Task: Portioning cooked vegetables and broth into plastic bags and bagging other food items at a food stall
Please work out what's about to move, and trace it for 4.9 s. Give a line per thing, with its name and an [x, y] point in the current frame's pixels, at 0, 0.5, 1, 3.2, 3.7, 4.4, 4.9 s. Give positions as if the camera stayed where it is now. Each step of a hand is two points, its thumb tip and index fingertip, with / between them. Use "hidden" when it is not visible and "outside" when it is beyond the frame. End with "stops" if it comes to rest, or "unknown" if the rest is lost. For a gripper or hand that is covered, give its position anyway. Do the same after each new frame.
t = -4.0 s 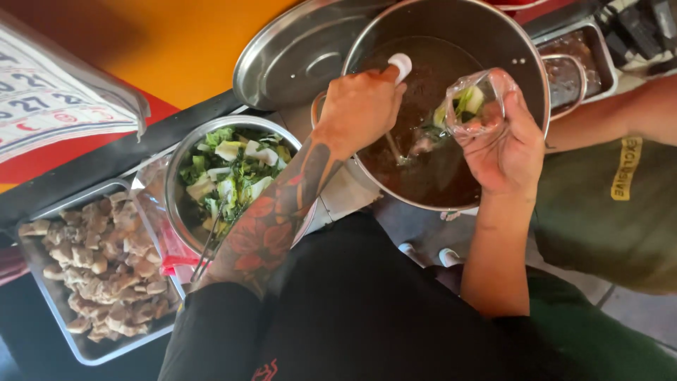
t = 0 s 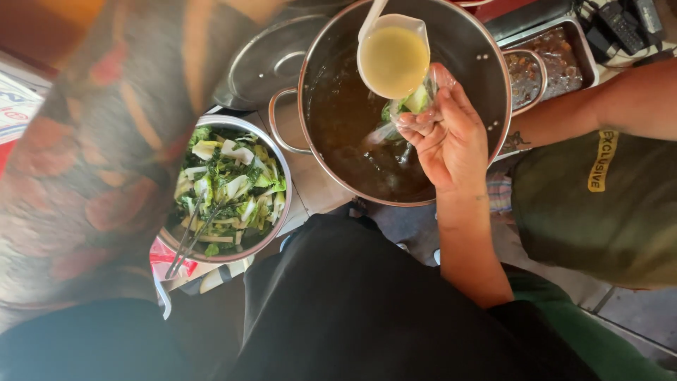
translucent white plastic ladle: hidden hidden hidden [389, 54] [359, 106] [312, 81] [153, 215]
plastic bag of vegetables and broth: [408, 110] [413, 108] [418, 106] [410, 113] [439, 107] [434, 99] [365, 120]
right hand: [443, 92]/[434, 69] [445, 93]/[440, 67] [459, 91]/[450, 68] [448, 90]/[441, 64] [478, 93]/[474, 66] [491, 79]/[484, 44] [431, 96]/[418, 81]

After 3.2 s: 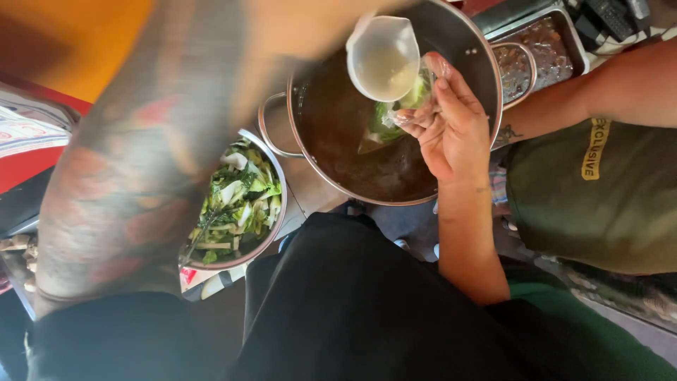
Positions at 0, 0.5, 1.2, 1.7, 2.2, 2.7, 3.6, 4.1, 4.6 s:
translucent white plastic ladle: [378, 51] [348, 105] [283, 90] [142, 228] [160, 226] stops
plastic bag of vegetables and broth: [402, 109] [431, 102] [425, 94] [357, 118] [258, 209] [284, 211] [306, 207] [304, 210] [301, 211]
left hand: [377, 11]/[357, 5] [353, 162]/[326, 185] [252, 191]/[259, 180] [102, 303]/[111, 294] [178, 272]/[189, 272] [266, 228]/[279, 219] [292, 192]/[287, 193] [288, 201]/[297, 197] [273, 197]/[270, 198]
right hand: [440, 84]/[431, 58] [469, 86]/[465, 58] [482, 71]/[473, 35] [422, 92]/[408, 76] [290, 197]/[273, 169] [300, 198]/[289, 178] [325, 196]/[326, 198] [317, 204]/[320, 207] [321, 204]/[321, 202]

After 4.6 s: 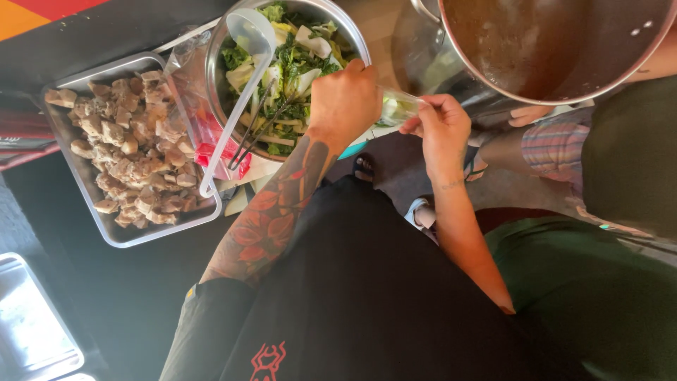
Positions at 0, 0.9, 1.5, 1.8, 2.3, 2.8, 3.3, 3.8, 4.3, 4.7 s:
plastic bag of vegetables and broth: [396, 109] [411, 113] [417, 119] [392, 118] [392, 122] [367, 118] [203, 199] [118, 28] [278, 105] [263, 115]
left hand: [370, 87]/[366, 88] [408, 117]/[404, 110] [419, 124]/[412, 121] [401, 87]/[390, 103] [380, 116]/[399, 98] [337, 94]/[341, 96] [73, 132]/[126, 138] [186, 29]/outside [255, 71]/[258, 104] [230, 92]/[229, 114]
right hand: [421, 104]/[420, 103] [422, 105]/[418, 98] [376, 118]/[391, 100] [386, 113]/[385, 106] [386, 109]/[388, 118] [376, 104]/[378, 103] [219, 180]/[210, 165] outside [268, 80]/[262, 71] [251, 92]/[253, 85]

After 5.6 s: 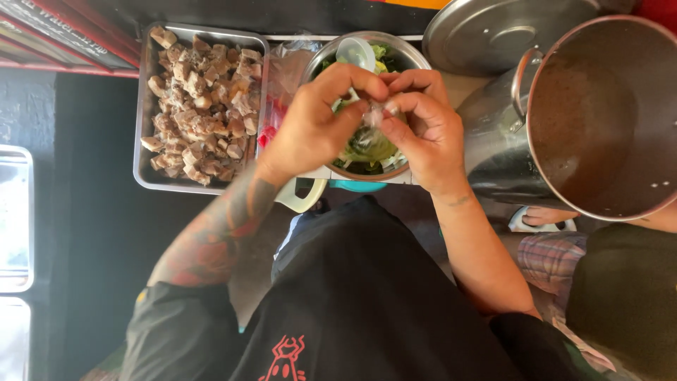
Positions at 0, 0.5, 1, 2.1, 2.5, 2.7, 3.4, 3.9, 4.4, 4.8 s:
plastic bag of vegetables and broth: [372, 134] [385, 143] [381, 148] [428, 159] [434, 141] [428, 142] [461, 121] [515, 106] [479, 109] [400, 159]
left hand: [365, 103]/[380, 98] [379, 126]/[388, 110] [366, 130]/[372, 117] [374, 123]/[405, 105] [370, 117]/[399, 98] [380, 110]/[384, 85] [409, 73]/[397, 96] [433, 66]/[423, 93] [435, 83]/[426, 96] [399, 110]/[415, 107]
right hand: [382, 119]/[386, 113] [392, 130]/[393, 122] [382, 126]/[382, 124] [393, 127]/[401, 117] [395, 117]/[403, 112] [397, 116]/[400, 113] [407, 110]/[422, 104] [436, 115]/[443, 106] [404, 114]/[421, 97] [393, 117]/[395, 123]

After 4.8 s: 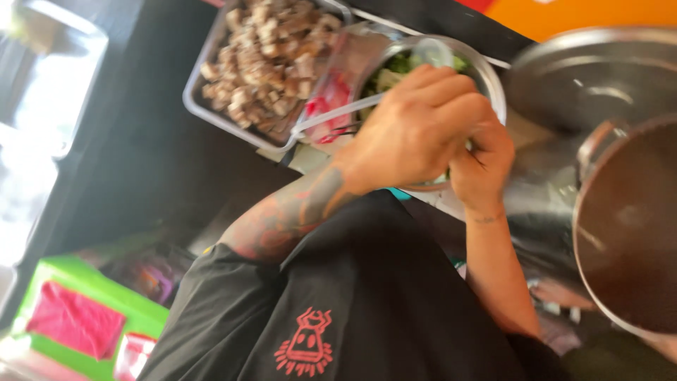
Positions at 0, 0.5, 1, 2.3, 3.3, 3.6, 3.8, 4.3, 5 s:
plastic bag of vegetables and broth: [444, 169] [385, 159] [327, 148] [56, 37] [47, 26] stops
empty clear plastic bag: hidden hidden hidden hidden [373, 12] [377, 35] outside [339, 20] [387, 66]
left hand: [461, 125]/[478, 127] [431, 132]/[438, 131] [303, 135]/[309, 124] [23, 17]/[43, 36] [351, 37]/[346, 14] [354, 23]/[352, 20] [327, 6]/[323, 4] [305, 31]/[313, 29] [316, 34]/[329, 39]
right hand: [449, 132]/[448, 139] [427, 134]/[436, 151] [314, 144]/[316, 122] [77, 97]/[78, 91] [376, 103]/[375, 91] [418, 115]/[420, 104] [402, 84]/[408, 64] [379, 19]/[378, 23] [481, 46]/[466, 64]

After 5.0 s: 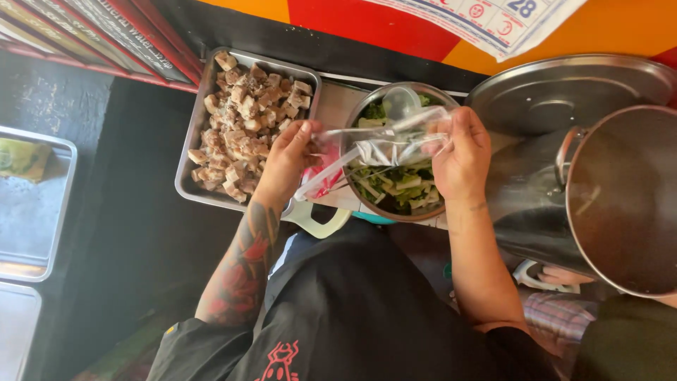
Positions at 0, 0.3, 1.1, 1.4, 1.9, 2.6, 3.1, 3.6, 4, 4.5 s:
empty clear plastic bag: [383, 142] [382, 144] [356, 140] [358, 142] [353, 180] [416, 163] [504, 172] [478, 169] [445, 151] [392, 139]
metal tongs: [354, 180] hidden hidden hidden hidden hidden [377, 159] [391, 171] [279, 139] [255, 149]
left hand: [311, 126]/[320, 125] [365, 152]/[365, 143] [364, 172]/[366, 149] [333, 166]/[338, 155] [332, 143]/[344, 156] [380, 157]/[389, 145] [362, 182]/[363, 177] [388, 194]/[387, 184] [279, 171]/[270, 164] [266, 167]/[259, 159]
right hand: [460, 114]/[449, 128] [436, 139]/[432, 143] [382, 160]/[372, 158] [403, 135]/[400, 151] [357, 195]/[369, 177] [443, 168]/[438, 164] [537, 180]/[532, 181] [508, 168]/[501, 171] [479, 149]/[468, 150] [423, 131]/[412, 132]

